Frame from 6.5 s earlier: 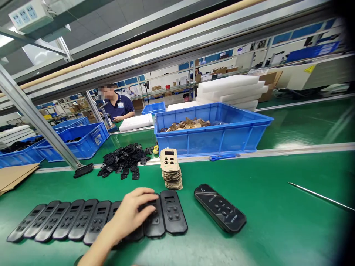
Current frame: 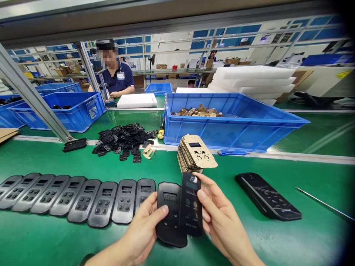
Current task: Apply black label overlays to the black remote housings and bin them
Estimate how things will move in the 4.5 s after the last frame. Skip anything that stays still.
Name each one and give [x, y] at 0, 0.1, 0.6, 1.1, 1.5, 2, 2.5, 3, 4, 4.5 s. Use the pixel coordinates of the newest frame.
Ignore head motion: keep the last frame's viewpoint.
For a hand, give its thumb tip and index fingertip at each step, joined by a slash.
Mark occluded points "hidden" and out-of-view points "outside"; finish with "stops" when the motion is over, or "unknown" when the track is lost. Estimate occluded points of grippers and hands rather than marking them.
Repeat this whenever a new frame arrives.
black remote housing: [170, 214] [170, 213] [173, 212] [173, 213] [174, 214] [173, 214] [172, 214] [174, 211] [280, 198] [280, 198]
black label overlay: [191, 204] [193, 201] [176, 212] [175, 212] [174, 213] [173, 214] [172, 213] [174, 209] [282, 195] [282, 195]
black label overlay: [199, 151] [199, 151] [199, 151] [199, 151] [199, 151] [199, 151] [199, 151] [199, 151] [197, 149] [179, 199]
left hand: [168, 204]/[166, 192] [168, 203]/[165, 190] [164, 198]/[173, 193] [169, 204]/[172, 195] [171, 206]/[173, 192] [177, 216]/[173, 192] [189, 235]/[174, 192] [180, 230]/[164, 190] [166, 208]/[163, 184] [161, 194]/[158, 196]
right hand: [197, 189]/[194, 175] [199, 188]/[196, 173] [182, 197]/[178, 181] [179, 200]/[177, 183] [178, 199]/[175, 184] [179, 200]/[178, 189] [180, 200]/[179, 191] [177, 206]/[179, 182] [204, 166]/[193, 156] [196, 188]/[187, 173]

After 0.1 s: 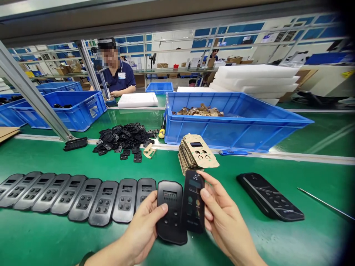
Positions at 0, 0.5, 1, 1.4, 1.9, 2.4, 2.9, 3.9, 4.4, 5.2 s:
black remote housing: [171, 213] [174, 212] [174, 212] [175, 214] [174, 214] [173, 214] [175, 211] [282, 198] stops
black label overlay: [194, 201] [177, 212] [176, 212] [175, 213] [174, 213] [173, 213] [175, 209] [284, 196] stops
black label overlay: [200, 151] [200, 151] [200, 151] [200, 151] [200, 151] [200, 151] [200, 151] [198, 149] [180, 199] [256, 178]
left hand: [168, 203]/[166, 190] [165, 198]/[174, 192] [170, 204]/[173, 195] [171, 206]/[174, 192] [178, 216]/[174, 191] [190, 235]/[174, 192] [181, 230]/[165, 189] [167, 208]/[164, 184] [161, 194]/[159, 196] [155, 178]/[153, 182]
right hand: [200, 188]/[197, 173] [184, 197]/[179, 181] [180, 200]/[178, 183] [179, 199]/[175, 184] [180, 200]/[179, 189] [181, 200]/[179, 191] [178, 206]/[180, 182] [206, 166]/[194, 156] [197, 188]/[188, 172] [278, 179]/[246, 158]

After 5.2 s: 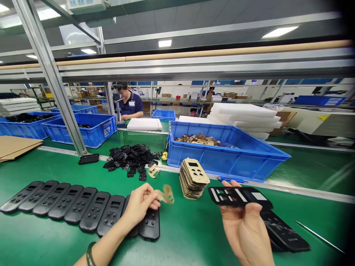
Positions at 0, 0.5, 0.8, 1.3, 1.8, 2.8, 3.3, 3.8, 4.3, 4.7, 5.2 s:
black remote housing: [150, 222] [162, 216] [173, 213] [169, 218] [174, 220] [175, 227] [174, 223] [203, 203] [249, 206] [277, 223] [277, 223]
black label overlay: [240, 197] [194, 213] [198, 224] [181, 223] [177, 226] [176, 229] [174, 225] [201, 201] [249, 203] [278, 220] [278, 220]
black label overlay: [196, 171] [196, 171] [196, 171] [196, 171] [196, 171] [196, 171] [196, 171] [196, 171] [196, 171] [196, 169] [180, 218]
left hand: [160, 192]/[159, 197] [156, 248]/[161, 187] [178, 252]/[157, 186] [167, 213]/[168, 198] [169, 215]/[174, 204] [179, 231]/[177, 206] [192, 250]/[178, 207] [180, 243]/[173, 205] [176, 232]/[175, 208] [172, 220]/[172, 203] [171, 215]/[163, 218]
right hand: [253, 197]/[233, 181] [208, 204]/[188, 196] [213, 208]/[191, 193] [185, 209]/[183, 196] [182, 214]/[179, 200] [179, 218]/[178, 208] [179, 212]/[179, 205] [199, 214]/[206, 184] [230, 195]/[229, 181] [211, 187]/[197, 179] [180, 230]/[176, 199]

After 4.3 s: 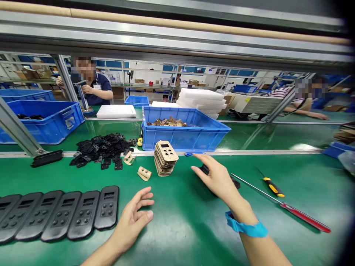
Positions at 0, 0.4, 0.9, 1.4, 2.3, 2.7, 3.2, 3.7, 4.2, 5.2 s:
black remote housing: [205, 171] [221, 178] stops
black remote housing: [107, 207] [107, 207] [107, 207] [107, 207] [139, 197] [146, 207] [149, 206] [149, 205] [149, 208] [150, 202]
black label overlay: [205, 169] [222, 177] stops
black label overlay: [167, 151] [166, 150] [154, 197] [198, 168] [174, 194] [174, 195] [151, 205] [150, 204] [149, 207] [151, 201]
tan backing paper: hidden hidden hidden [142, 185] [115, 157] stops
left hand: [151, 210]/[150, 189] [147, 202]/[147, 186] [146, 197]/[140, 201] [136, 183]/[133, 189] [144, 208]/[135, 177] [147, 202]/[147, 192] [143, 195]/[149, 190] [150, 202]/[150, 188] [148, 200]/[151, 185] [166, 221]/[157, 197]
right hand: [193, 167]/[192, 155] [178, 163]/[167, 159] [155, 207]/[150, 181] [210, 170]/[199, 158] [189, 181]/[172, 168] [174, 178]/[164, 173] [155, 194]/[153, 184] [154, 195]/[154, 182] [157, 189]/[150, 187] [154, 193]/[153, 188]

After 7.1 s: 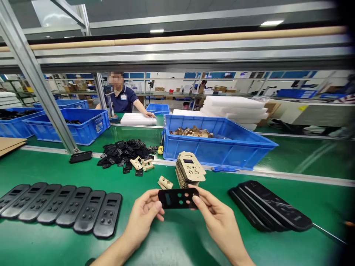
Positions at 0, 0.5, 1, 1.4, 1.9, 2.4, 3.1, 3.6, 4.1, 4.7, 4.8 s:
black remote housing: [108, 215] [108, 215] [108, 215] [133, 217] [173, 218] [174, 219] [174, 219] [173, 218] [174, 219] [173, 222] [173, 223]
black label overlay: [179, 198] [172, 229] [218, 195] [204, 209] [207, 216] [176, 221] [175, 221] [175, 221] [174, 221] [173, 224] [173, 224]
left hand: [163, 200]/[163, 193] [172, 225]/[163, 223] [148, 194]/[149, 177] [129, 232]/[136, 203] [174, 214]/[172, 197] [167, 210]/[172, 199] [171, 216]/[171, 200] [167, 208]/[174, 200] [172, 214]/[172, 200] [177, 227]/[172, 200] [178, 226]/[173, 201]
right hand: [195, 197]/[188, 187] [170, 247]/[164, 212] [228, 197]/[213, 180] [219, 212]/[195, 193] [223, 201]/[194, 204] [181, 207]/[178, 194] [178, 210]/[176, 196] [179, 207]/[175, 195] [178, 211]/[176, 197] [177, 212]/[174, 203] [177, 213]/[174, 204]

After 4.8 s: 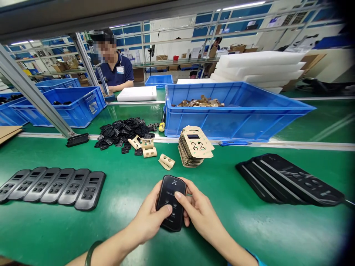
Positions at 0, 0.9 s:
black remote housing: [171, 203] [301, 164]
black label overlay: [172, 202] [293, 159]
left hand: [177, 206]/[172, 180] [178, 225]/[174, 184]
right hand: [176, 191]/[174, 182] [294, 138]/[275, 139]

